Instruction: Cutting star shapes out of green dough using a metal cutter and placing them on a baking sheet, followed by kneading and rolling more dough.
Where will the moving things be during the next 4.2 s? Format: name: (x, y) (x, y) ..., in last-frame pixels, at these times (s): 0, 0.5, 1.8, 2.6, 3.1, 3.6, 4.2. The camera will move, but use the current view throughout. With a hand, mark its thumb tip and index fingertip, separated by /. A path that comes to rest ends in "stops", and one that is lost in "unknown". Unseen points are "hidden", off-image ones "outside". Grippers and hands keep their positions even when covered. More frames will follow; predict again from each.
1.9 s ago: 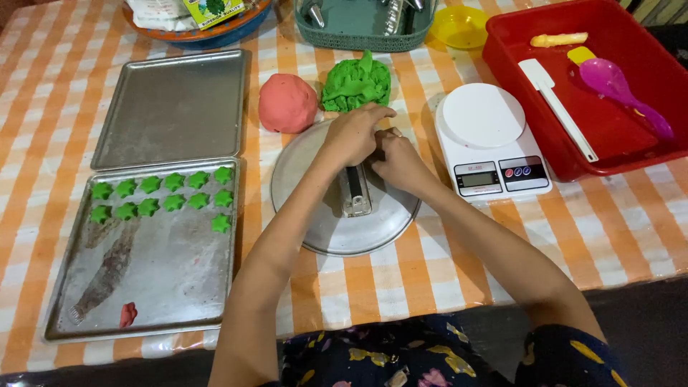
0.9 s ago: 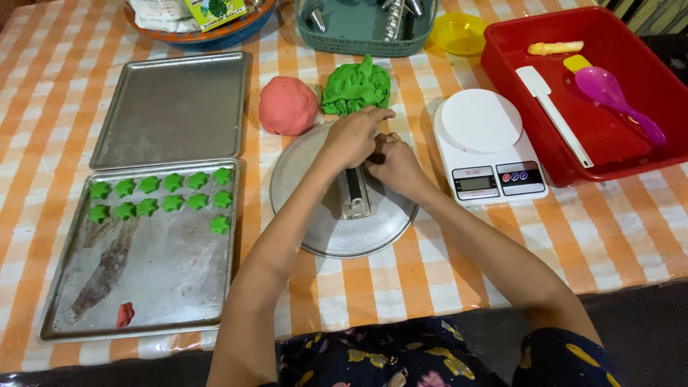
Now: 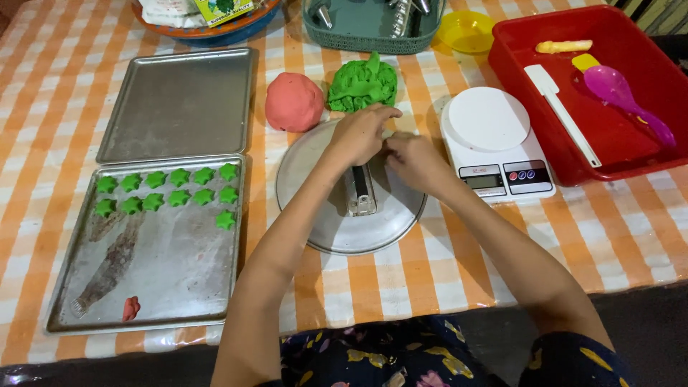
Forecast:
left hand: (373, 131)/(399, 113) (376, 130)/(398, 114) (372, 135)/(388, 104) (371, 136)/(395, 109) (372, 134)/(395, 111) (373, 140)/(395, 117) (373, 135)/(396, 119)
right hand: (391, 158)/(387, 155) (392, 154)/(388, 153) (400, 154)/(388, 153) (376, 179)/(376, 171) stops

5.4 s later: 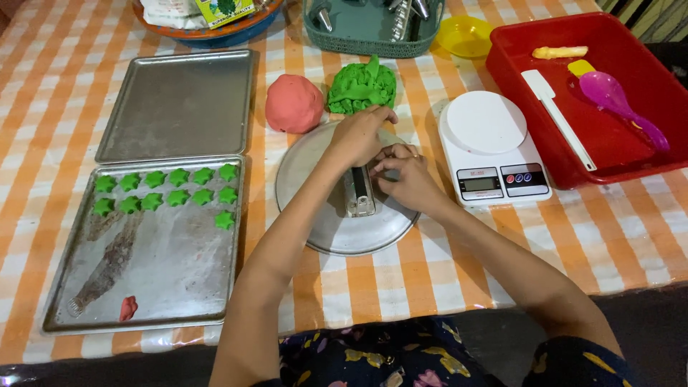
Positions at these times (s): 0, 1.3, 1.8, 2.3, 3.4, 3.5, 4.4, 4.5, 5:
metal star cutter with black handle: (359, 185) (358, 184) (358, 185) (358, 185) (354, 176) (354, 176) (355, 169) (353, 150) (368, 154)
left hand: (370, 135)/(394, 126) (371, 134)/(393, 126) (372, 134)/(392, 127) (372, 135)/(390, 128) (350, 114)/(366, 96) (334, 140)/(341, 109) (324, 178)/(325, 145) (322, 177)/(322, 145) (321, 162)/(324, 133)
right hand: (375, 181)/(375, 174) (379, 178)/(374, 171) (378, 199)/(374, 189) (393, 198)/(385, 200) (390, 101)/(375, 93) (385, 131)/(364, 113) (346, 151)/(331, 147) (342, 135)/(330, 128) (363, 153)/(364, 156)

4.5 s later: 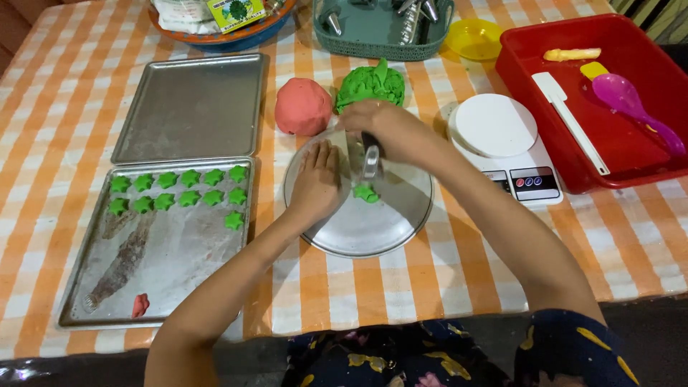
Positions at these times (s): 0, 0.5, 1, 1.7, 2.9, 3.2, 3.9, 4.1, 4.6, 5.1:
metal star cutter with black handle: (365, 154) (381, 158) (405, 180) (408, 187) (414, 176) (418, 176) (416, 179) (417, 175) (419, 172) (424, 112)
green dough star: hidden (359, 167) (376, 161) (376, 170) (239, 190) (213, 219) stops
left hand: (333, 180)/(333, 149) (333, 166)/(336, 137) (360, 176)/(371, 149) (375, 177)/(371, 164) (234, 195)/(239, 180) (206, 215)/(208, 206) (204, 213)/(205, 208) (211, 220)/(209, 218) (345, 161)/(361, 153) (367, 148)/(372, 147)
right hand: (354, 139)/(342, 132) (376, 157)/(377, 160) (397, 168)/(391, 169) (396, 173)/(397, 183) (405, 166)/(401, 162) (409, 165)/(407, 165) (410, 169)/(405, 170) (411, 165)/(406, 165) (415, 162)/(410, 150) (436, 137)/(436, 124)

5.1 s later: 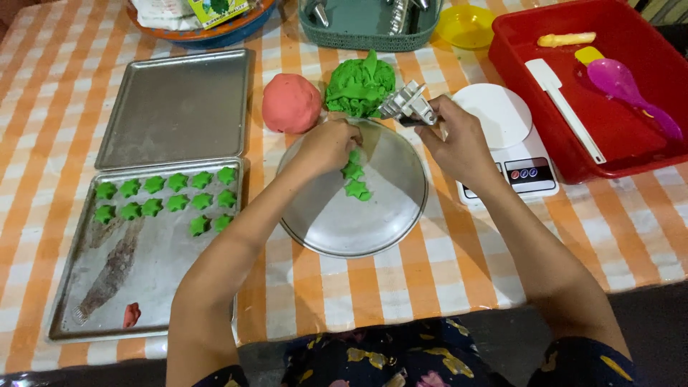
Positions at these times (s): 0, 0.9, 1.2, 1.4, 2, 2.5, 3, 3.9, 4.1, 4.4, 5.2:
metal star cutter with black handle: (410, 105) (416, 119) stops
green dough star: (354, 157) (354, 157) (354, 157) (354, 157) (345, 155) (201, 182) (176, 226) stops
green dough star: (353, 172) (353, 172) (353, 172) (353, 172) (353, 172) (353, 172) (353, 172) (353, 172) (353, 172) (355, 171) (317, 166)
left hand: (354, 143)/(360, 142) (359, 99)/(369, 89) (343, 133)/(358, 128) (338, 154)/(354, 152) (343, 154)/(354, 144) (198, 191)/(201, 172) (167, 225)/(172, 215) (204, 227)/(201, 217) (279, 199)/(279, 186) (345, 172)/(354, 166) (307, 170)/(314, 162)
right hand: (423, 130)/(422, 117) (451, 152)/(432, 132) (443, 148)/(429, 120) (406, 148)/(394, 145) (397, 166)/(386, 168) (394, 172)/(383, 169) (398, 169)/(383, 165) (395, 172)/(384, 170) stops

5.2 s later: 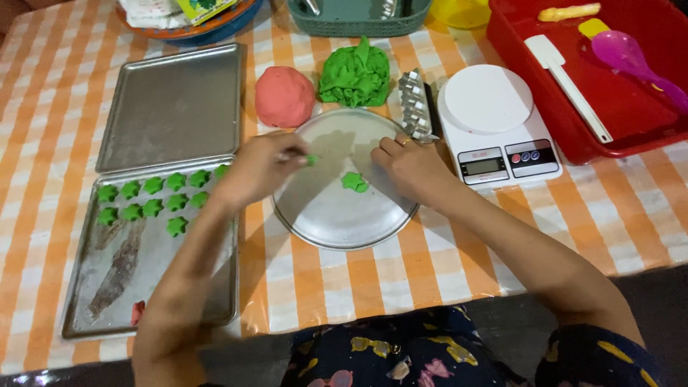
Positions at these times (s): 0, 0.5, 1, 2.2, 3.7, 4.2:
green dough star: (311, 160) (144, 221) (154, 226) (150, 231) stops
green dough star: (353, 181) (353, 181) (353, 181) (354, 184) (346, 178) (138, 209)
left hand: (301, 164)/(309, 156) (134, 224)/(136, 219) (144, 230)/(143, 223) (342, 187)/(355, 173) (343, 178)/(354, 163) (125, 211)/(127, 197)
right hand: (392, 158)/(385, 163) (398, 161)/(385, 157) (398, 163)/(387, 159) (387, 161)/(382, 162) (362, 174)/(364, 165) (367, 168)/(366, 166)

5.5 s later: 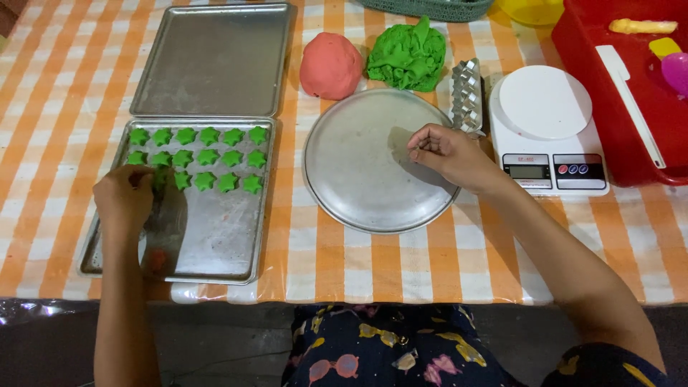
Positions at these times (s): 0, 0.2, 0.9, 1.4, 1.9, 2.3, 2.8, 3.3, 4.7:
white spatula: (630, 104) (630, 104) (630, 104) (630, 104) (630, 104) (633, 104) (650, 86) outside (445, 63)
left hand: (144, 177)/(153, 171) (140, 178)/(152, 171) (385, 176)/(395, 153) (397, 49)/(436, 34) (423, 87)/(424, 43) (413, 59)/(415, 43) (405, 53)/(432, 31) (444, 63)/(433, 34) (396, 65)/(407, 40)
right hand: (413, 153)/(410, 150) (412, 153)/(409, 150) (417, 143)/(409, 146) (562, 85)/(553, 43) (633, 115)/(636, 124) (644, 135)/(634, 128) (648, 133)/(649, 127) (677, 74)/outside (435, 100)/(438, 84)

